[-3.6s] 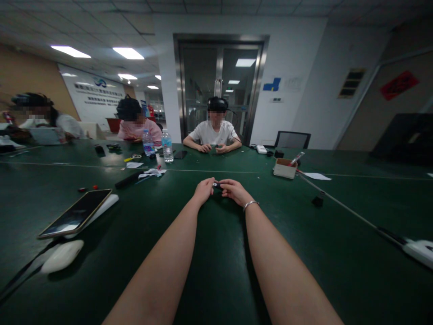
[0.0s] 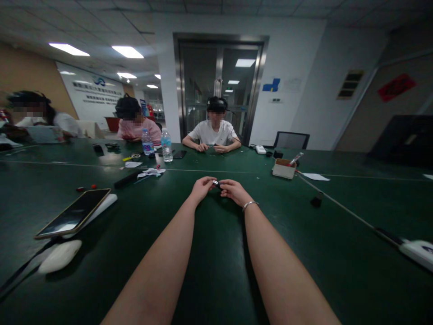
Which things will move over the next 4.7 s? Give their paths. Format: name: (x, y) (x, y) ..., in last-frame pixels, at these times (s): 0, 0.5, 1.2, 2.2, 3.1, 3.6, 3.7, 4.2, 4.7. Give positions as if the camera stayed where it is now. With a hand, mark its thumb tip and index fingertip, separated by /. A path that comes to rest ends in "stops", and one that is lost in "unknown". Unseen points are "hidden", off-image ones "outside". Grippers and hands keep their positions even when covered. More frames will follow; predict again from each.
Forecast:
right hand: (219, 186)/(220, 183) (219, 188)/(219, 183) (219, 187)/(220, 182) (213, 193)/(216, 188) stops

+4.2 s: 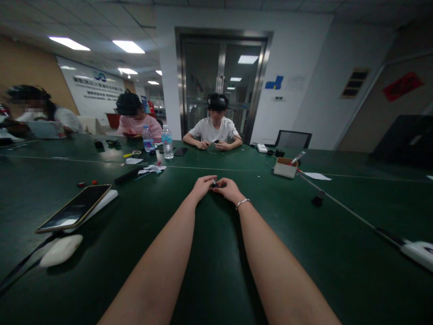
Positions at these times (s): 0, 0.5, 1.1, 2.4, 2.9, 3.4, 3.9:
small black binder clip: (216, 184) (217, 185) (217, 186) hidden hidden hidden (129, 188)
small black binder clip: (318, 200) (318, 200) (318, 200) hidden (236, 182) (232, 184) (224, 184)
left hand: (216, 179)/(218, 177) (216, 179)/(212, 181) (210, 174)/(210, 176) (139, 178)/(138, 179) (130, 179)/(130, 179) (134, 182)/(131, 182) (216, 180)/(217, 171)
right hand: (213, 190)/(216, 186) (211, 191)/(216, 187) (213, 191)/(215, 186) (290, 194)/(292, 186) (233, 187)/(232, 180) (227, 188)/(227, 185) (217, 189)/(218, 185)

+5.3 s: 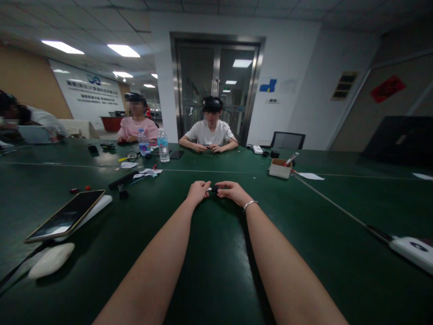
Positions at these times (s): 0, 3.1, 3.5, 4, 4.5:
left hand: (211, 182)/(209, 191) (53, 219)/(54, 218) (54, 212)/(54, 215) unknown

